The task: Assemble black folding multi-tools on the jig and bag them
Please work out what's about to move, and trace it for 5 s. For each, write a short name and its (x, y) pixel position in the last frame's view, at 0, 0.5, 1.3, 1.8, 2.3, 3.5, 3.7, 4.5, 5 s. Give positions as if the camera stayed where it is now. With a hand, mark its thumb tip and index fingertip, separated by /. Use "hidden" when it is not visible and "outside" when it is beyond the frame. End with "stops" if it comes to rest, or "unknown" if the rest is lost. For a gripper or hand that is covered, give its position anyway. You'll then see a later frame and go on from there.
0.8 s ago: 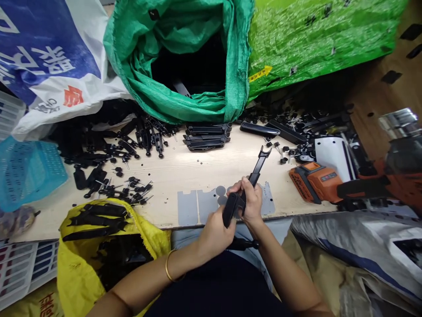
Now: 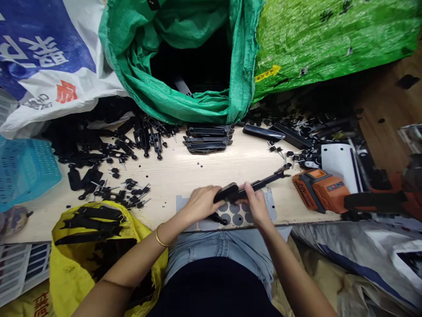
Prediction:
black folding tool body with hinged arm: (226, 192) (222, 187) (215, 188) (215, 188) (215, 188) (214, 190) (210, 194) (200, 189) (219, 200)
black forked arm: (265, 182) (252, 192) (252, 199) (252, 199) (252, 199) (257, 204) (244, 202) (248, 213) (256, 212)
left hand: (222, 202)/(223, 192) (218, 189)/(224, 182) (164, 143)/(169, 142) (194, 177)/(195, 172) (194, 181)/(197, 175) (197, 186)/(200, 181) (200, 194)/(192, 173) (205, 198)/(195, 177) (216, 209)/(219, 181)
right hand: (247, 184)/(241, 196) (239, 189)/(239, 175) (271, 149)/(269, 143) (253, 136)/(251, 134) (251, 137)/(251, 132) (234, 186)/(237, 186) (227, 189)/(227, 175) (210, 187)/(195, 176) (239, 204)/(238, 185)

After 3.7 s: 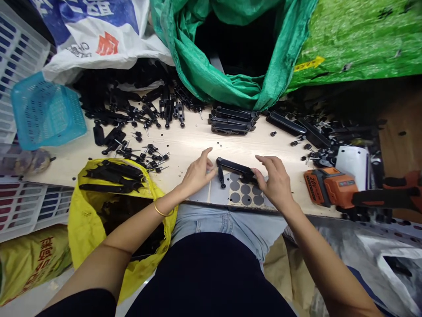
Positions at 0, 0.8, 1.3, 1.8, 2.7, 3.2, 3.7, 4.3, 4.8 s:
black folding tool body with hinged arm: (235, 167) (224, 164) (242, 174) (234, 182) (263, 233) (234, 143) stops
black forked arm: (265, 180) (265, 191) (271, 194) (262, 198) (292, 245) hidden hidden hidden hidden
black flat tool body: (286, 123) (286, 123) (286, 123) (286, 123) (286, 123) (286, 119) (247, 176) (251, 175) (244, 174)
short black ball-end arm: hidden hidden hidden hidden hidden hidden hidden (203, 152) (230, 176)
left hand: (219, 170)/(216, 150) (222, 176)/(214, 155) (234, 184)/(241, 160) (226, 181)/(233, 173) (270, 230)/(269, 201) (247, 160)/(251, 139) (231, 127)/(233, 112) (203, 153)/(204, 146) (231, 179)/(227, 176)
right hand: (249, 168)/(250, 156) (229, 166)/(216, 153) (253, 186)/(256, 168) (246, 199)/(244, 182) (264, 203)/(239, 177) (292, 114)/(292, 117) (256, 179)/(254, 173) (252, 183)/(254, 173) (245, 181)/(247, 168)

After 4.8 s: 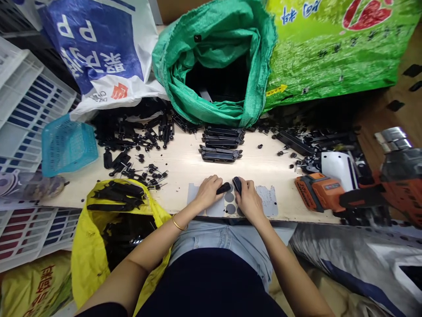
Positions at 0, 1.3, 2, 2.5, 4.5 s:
black flat tool body: (237, 185) (239, 187) (240, 186) (243, 186) (235, 197)
short black ball-end arm: (223, 188) (229, 181) (230, 180) (232, 182) (220, 183)
left hand: (224, 191)/(221, 188) (230, 183)/(231, 175) (229, 181)/(231, 176) (230, 184)/(232, 178) (223, 182)/(227, 176)
right hand: (238, 192)/(239, 179) (239, 192)/(238, 177) (238, 191)/(237, 177) (238, 191)/(237, 177) (308, 108)/(310, 104)

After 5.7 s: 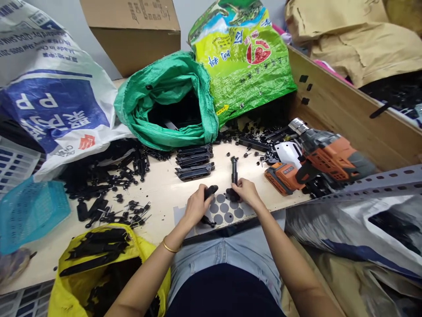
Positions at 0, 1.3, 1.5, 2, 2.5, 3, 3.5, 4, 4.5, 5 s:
black flat tool body: (210, 191) (219, 212) (219, 216) (220, 213) (212, 193) (210, 192) (203, 190) (204, 190) stops
short black ball-end arm: (207, 221) (227, 252) (233, 253) (230, 250) (201, 218) (194, 209) (191, 203) stops
black forked arm: (234, 176) (226, 179) (220, 181) (223, 177) (228, 184) (227, 185) (227, 185) (229, 187) (233, 189) (233, 188)
small black-headed pin: hidden hidden hidden hidden hidden (239, 151) (220, 181) (218, 187) hidden hidden
small black-headed pin: hidden hidden hidden hidden hidden hidden hidden (143, 204) (156, 192) (186, 190)
left hand: (210, 196)/(208, 191) (223, 222)/(223, 210) (222, 220)/(223, 211) (219, 220)/(222, 209) (206, 197)/(210, 190) (204, 193)/(211, 184) (155, 193)/(156, 185) (141, 206)/(144, 201) (159, 194)/(160, 188) (187, 189)/(188, 187)
right hand: (230, 184)/(235, 189) (223, 186)/(222, 196) (219, 187)/(216, 199) (221, 186)/(221, 197) (231, 192)/(238, 202) (239, 153)/(237, 150) (221, 182)/(223, 179) (217, 188)/(215, 185) (225, 197)/(218, 186) (226, 196)/(218, 185)

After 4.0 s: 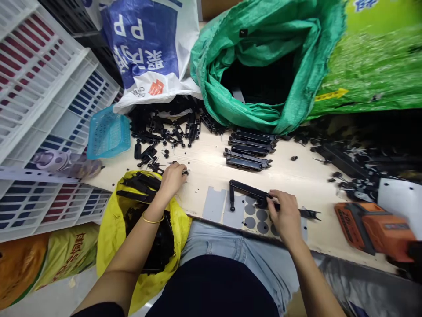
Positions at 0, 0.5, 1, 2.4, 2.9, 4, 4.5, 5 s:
black flat tool body: (250, 190) (250, 191) (252, 193) (259, 199) (261, 201) (270, 279) (263, 198) (252, 189)
black forked arm: (295, 211) (296, 213) (295, 211) (297, 224) (286, 222) (318, 316) (293, 201) hidden
small black-headed pin: (185, 173) (203, 169) (233, 183) hidden hidden hidden hidden hidden
left hand: (183, 174)/(186, 171) (205, 173)/(207, 167) (235, 183)/(235, 180) (242, 213)/(263, 195) (256, 206)/(272, 194) outside/(299, 256) (272, 209)/(271, 192) (266, 207)/(264, 181)
right hand: (269, 198)/(267, 193) (271, 211)/(271, 196) (271, 209)/(271, 195) (271, 211)/(272, 193) (283, 222)/(285, 217) (333, 245)/(282, 199) (288, 200)/(278, 191) (304, 206)/(304, 199)

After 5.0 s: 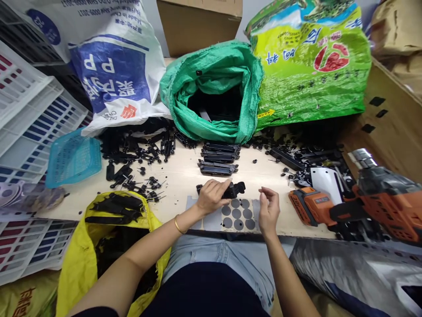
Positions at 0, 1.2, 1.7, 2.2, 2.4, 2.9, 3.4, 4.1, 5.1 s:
black flat tool body: hidden hidden (226, 104) (252, 189) (260, 205) (249, 207) (230, 204) stops
short black ball-end arm: hidden hidden hidden hidden (173, 154) (205, 200) (213, 202) (219, 200) (221, 199)
left hand: (235, 202)/(231, 180) (234, 188)/(237, 177) (225, 195)/(229, 184) (170, 152)/(169, 151) (175, 161)/(174, 160) (209, 203)/(208, 195) (217, 203)/(217, 197) (221, 202)/(221, 195) (220, 201)/(222, 194)
right hand: (261, 194)/(261, 189) (225, 117)/(226, 115) (228, 117)/(230, 112) (258, 202)/(258, 197) (249, 208)/(253, 198) (251, 214)/(253, 206) (228, 205)/(227, 196) (228, 208)/(225, 194) (229, 209)/(225, 192)

